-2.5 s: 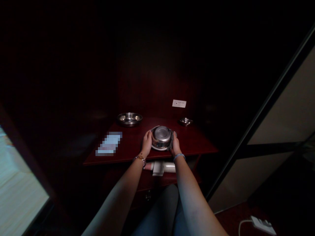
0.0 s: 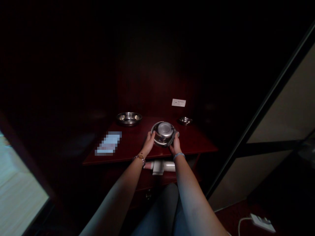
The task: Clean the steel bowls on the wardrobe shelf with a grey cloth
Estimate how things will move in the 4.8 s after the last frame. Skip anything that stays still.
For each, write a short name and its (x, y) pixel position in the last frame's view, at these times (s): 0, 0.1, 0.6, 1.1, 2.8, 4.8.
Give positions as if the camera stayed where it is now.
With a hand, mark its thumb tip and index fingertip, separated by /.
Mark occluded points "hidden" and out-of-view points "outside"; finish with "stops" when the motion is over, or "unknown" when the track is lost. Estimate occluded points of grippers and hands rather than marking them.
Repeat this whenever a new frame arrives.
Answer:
deep steel bowl: (163, 133) (162, 133) (162, 135) (162, 135) (157, 137) hidden
grey cloth: (172, 138) (171, 138) (171, 140) (172, 140) (168, 130) (151, 132)
left hand: (154, 131)/(155, 133) (153, 131)/(154, 132) (151, 130)/(154, 131) (150, 131)/(151, 129) (146, 133)/(150, 138) unknown
right hand: (177, 132)/(170, 130) (175, 131)/(169, 130) (174, 132)/(168, 132) (175, 132)/(169, 131) (169, 132)/(166, 130) (147, 134)/(146, 132)

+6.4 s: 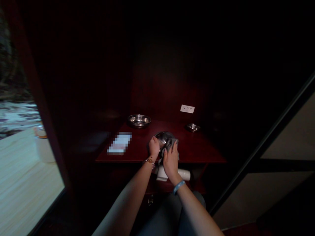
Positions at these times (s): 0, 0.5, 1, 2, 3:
grey cloth: (171, 145) (164, 139) (161, 136) (171, 141) (190, 145)
right hand: (166, 151)/(172, 141) (158, 146)/(159, 138) (159, 141)/(159, 134) (169, 144)/(170, 137) (177, 145)/(178, 136)

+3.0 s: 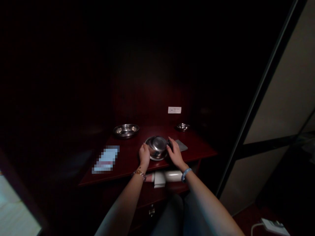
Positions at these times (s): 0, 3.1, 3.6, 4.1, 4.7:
deep steel bowl: (157, 147) (154, 142) stops
grey cloth: (180, 146) (169, 136) (161, 143) stops
left hand: (145, 143)/(149, 148) (150, 146)/(150, 145) stops
right hand: (167, 148)/(168, 139) (171, 144)/(168, 136) (161, 154)/(157, 147) (160, 156)/(156, 151) (161, 150)/(164, 143)

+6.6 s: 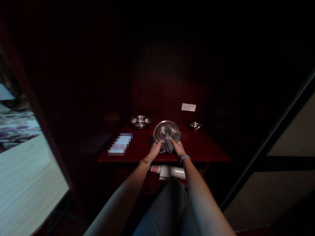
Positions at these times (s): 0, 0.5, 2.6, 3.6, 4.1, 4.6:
grey cloth: (170, 143) (172, 145) (177, 143) (174, 143) (176, 143) (177, 141)
right hand: (170, 139)/(169, 139) (172, 140)/(170, 140) (176, 140)/(174, 145) (174, 140)/(173, 140) stops

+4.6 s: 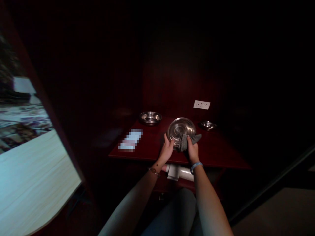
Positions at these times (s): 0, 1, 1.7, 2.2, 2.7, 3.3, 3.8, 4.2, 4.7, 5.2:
left hand: (173, 138)/(169, 132) (176, 141)/(177, 136) (175, 138)/(176, 136) (177, 140)/(175, 136) (173, 136)/(173, 133) (177, 140)/(176, 136) stops

